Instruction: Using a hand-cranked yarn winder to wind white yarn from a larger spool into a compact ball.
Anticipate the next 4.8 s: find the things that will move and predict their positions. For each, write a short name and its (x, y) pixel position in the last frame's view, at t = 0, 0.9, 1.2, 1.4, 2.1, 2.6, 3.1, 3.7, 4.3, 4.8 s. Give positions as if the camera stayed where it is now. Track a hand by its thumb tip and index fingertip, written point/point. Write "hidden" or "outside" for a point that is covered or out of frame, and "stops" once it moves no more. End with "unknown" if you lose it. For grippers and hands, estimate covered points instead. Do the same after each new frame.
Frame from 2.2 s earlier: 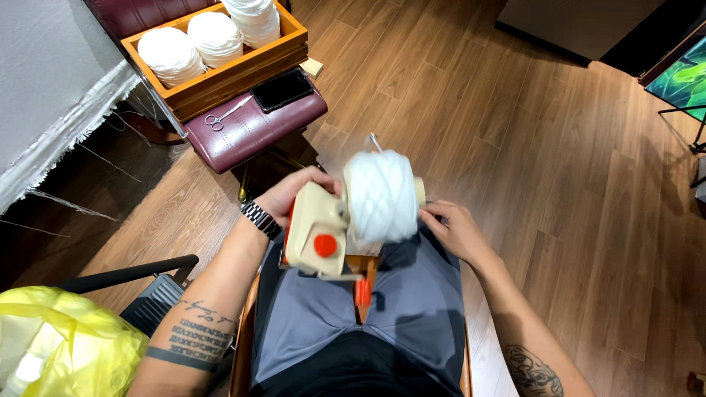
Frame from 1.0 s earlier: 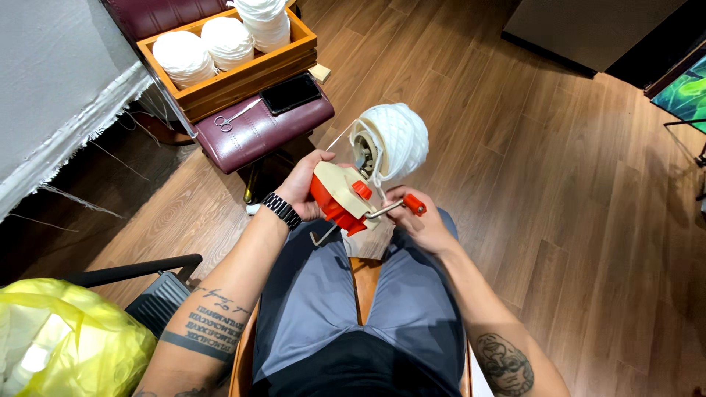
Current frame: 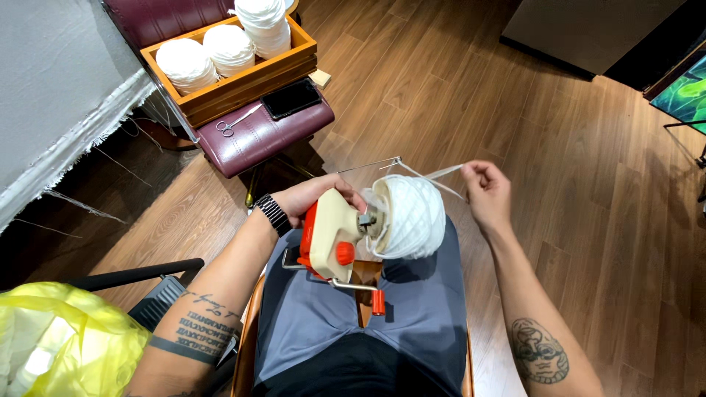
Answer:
cream and red yarn winder: (333, 234) (351, 209) (344, 205) (343, 208) (334, 241) (339, 215) (348, 212) (334, 248) (337, 244) (336, 223)
white yarn ball: (410, 217) (412, 164) (397, 158) (397, 167) (411, 231) (405, 173) (402, 170) (411, 249) (421, 234) (405, 191)
left hand: (356, 192)/(369, 209) (349, 165)/(367, 180) (336, 164)/(354, 177) (336, 166)/(351, 180) (357, 198)/(364, 217) (343, 167)/(360, 183) (337, 167)/(351, 183) (363, 204)/(365, 224) (365, 193)/(370, 225) (341, 173)/(354, 200)
right hand: (465, 164)/(466, 164) (368, 216)/(377, 189) (393, 220)/(391, 218) (423, 222)/(418, 218) (461, 182)/(459, 180) (417, 241)/(419, 219) (383, 221)/(376, 219) (524, 162)/(511, 158) (402, 237)/(401, 213) (390, 244)/(382, 245)

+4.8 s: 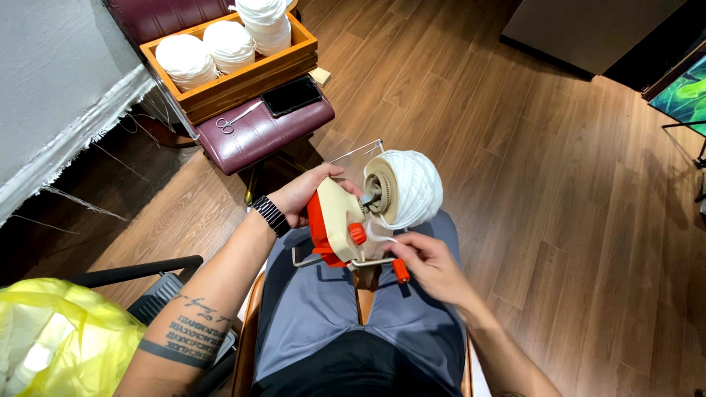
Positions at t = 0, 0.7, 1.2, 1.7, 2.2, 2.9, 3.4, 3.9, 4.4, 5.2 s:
cream and red yarn winder: (339, 221) (332, 237) (342, 233) (337, 218) (337, 229) (323, 254) (311, 246) (315, 239) (325, 246) (373, 226)
white yarn ball: (408, 189) (412, 221) (423, 207) (406, 184) (411, 203) (399, 263) (379, 242) (363, 191) (376, 198) (382, 163)
left hand: (343, 170)/(356, 198) (352, 188)/(363, 217) (360, 180)/(368, 207) (342, 169)/(360, 192) (342, 182)/(371, 193) (344, 212)/(374, 221) (334, 200)/(363, 208) (324, 188)/(341, 199) (332, 191)/(348, 206) (338, 201)/(355, 201)
right hand: (393, 242)/(385, 242) (478, 191)/(475, 174) (399, 218)/(387, 195) (423, 255)/(414, 253) (438, 318)/(443, 325) (417, 196)/(411, 168) (393, 228)/(392, 224) (392, 228)/(389, 225) (402, 229)/(394, 215) (438, 204)/(431, 201)

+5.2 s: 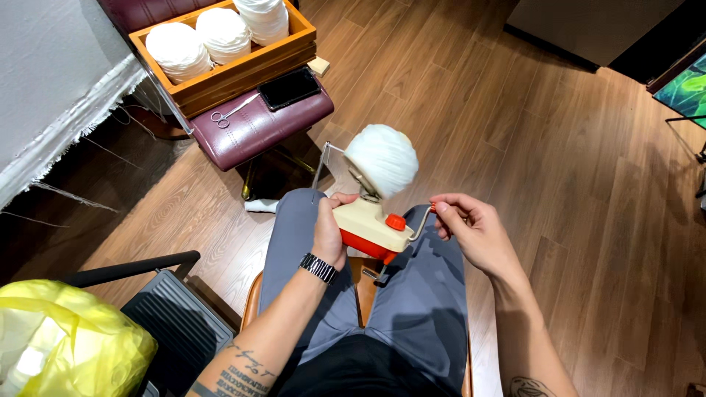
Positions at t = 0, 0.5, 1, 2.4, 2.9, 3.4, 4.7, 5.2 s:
cream and red yarn winder: (372, 226) (375, 223) (369, 213) (382, 218) (382, 215) (391, 222) stops
white yarn ball: (382, 160) (390, 157) (380, 141) (392, 148) (398, 140) (407, 151) (414, 155) (401, 153)
left hand: (336, 200)/(353, 199) (336, 197)/(354, 196) (333, 188)/(350, 186) (343, 187)/(363, 187) (342, 185)/(366, 184) (354, 190)/(373, 190) stops
right hand: (440, 205)/(432, 202) (431, 234)/(425, 217) (407, 269)/(403, 258) (433, 257)/(436, 244) (416, 275)/(422, 272) (447, 226)/(452, 218) (460, 217)/(463, 210) (445, 233)/(446, 230)

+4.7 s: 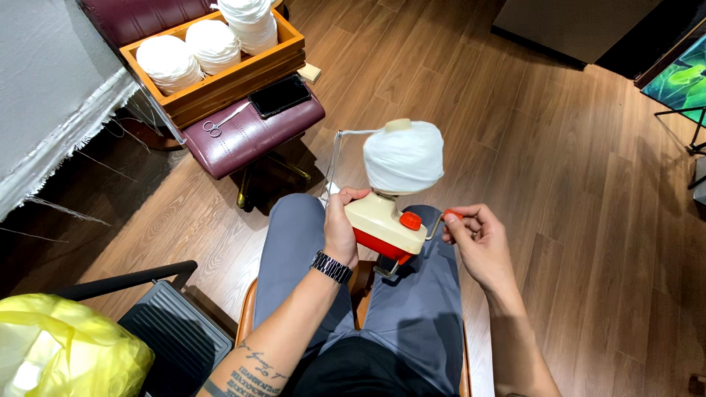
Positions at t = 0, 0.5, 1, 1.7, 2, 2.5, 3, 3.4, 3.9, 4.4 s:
cream and red yarn winder: (383, 224) (380, 224) (381, 231) (382, 231) (385, 233) (379, 237) (379, 252) (385, 260) (406, 277) (406, 286)
white yarn ball: (404, 157) (391, 154) (399, 167) (402, 168) (398, 170) (403, 177) (416, 191) (421, 193) (446, 206) (454, 212)
left hand: (346, 195)/(363, 196) (344, 195)/(362, 196) (347, 201)/(366, 202) (359, 210)/(378, 199) (352, 205)/(372, 196) (352, 203)/(371, 197) (356, 210)/(377, 201) (363, 226)/(384, 222) (381, 226)/(408, 218) (384, 232)/(415, 227)
right hand: (450, 215)/(453, 208) (436, 232)/(438, 229) (439, 227)/(444, 222) (397, 210)/(398, 206) (416, 215)/(417, 208) (443, 221)/(442, 222) (445, 208)/(437, 205) (415, 200)/(408, 196) (381, 196)/(373, 194) (373, 202)/(366, 202)

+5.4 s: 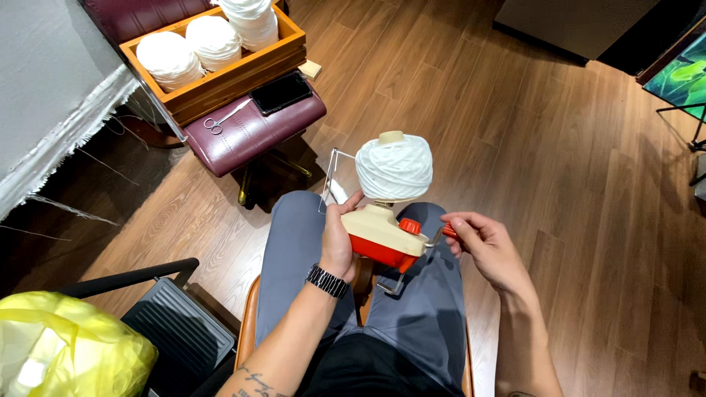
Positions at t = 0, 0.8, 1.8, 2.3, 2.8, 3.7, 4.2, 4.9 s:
cream and red yarn winder: (381, 234) (378, 231) (375, 217) (376, 219) (377, 216) (365, 213) (370, 216) (368, 219)
white yarn ball: (394, 168) (401, 167) (388, 142) (390, 145) (389, 147) (375, 141) (383, 143) (383, 149)
left hand: (348, 205)/(366, 191) (343, 201)/(359, 192) (336, 189)/(352, 192) (335, 193)/(351, 196) (336, 190)/(354, 194) (328, 191)/(343, 194) stops
right hand: (455, 220)/(443, 217) (448, 239)/(447, 222) (424, 229)/(427, 223) (444, 200)/(444, 196) (449, 203)/(449, 193) (405, 265)/(403, 261) (418, 233)/(415, 236) (428, 227)/(425, 219)

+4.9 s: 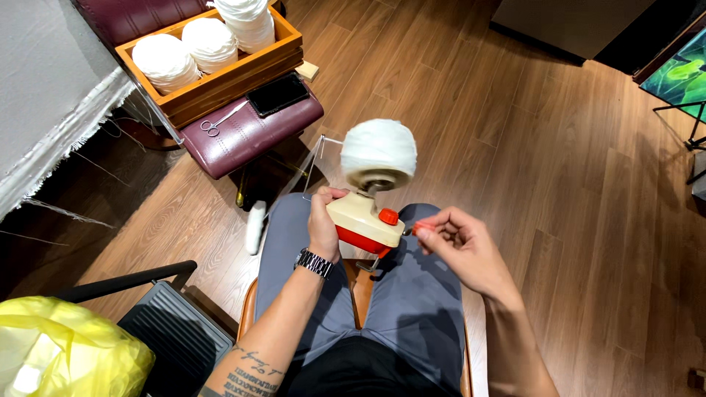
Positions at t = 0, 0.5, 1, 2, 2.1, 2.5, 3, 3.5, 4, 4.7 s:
white yarn ball: (378, 151) (378, 149) (383, 149) (376, 150) (379, 144) (383, 152) (382, 156) (380, 144) (386, 154) (391, 144)
right hand: (423, 230)/(421, 222) (397, 274)/(397, 272) (409, 243)/(408, 245) (402, 265)/(399, 265) (399, 269)/(396, 271) (416, 232)/(413, 232) (436, 210)/(430, 204) (403, 273)/(399, 265) (424, 228)/(421, 225) (434, 228)/(430, 219)

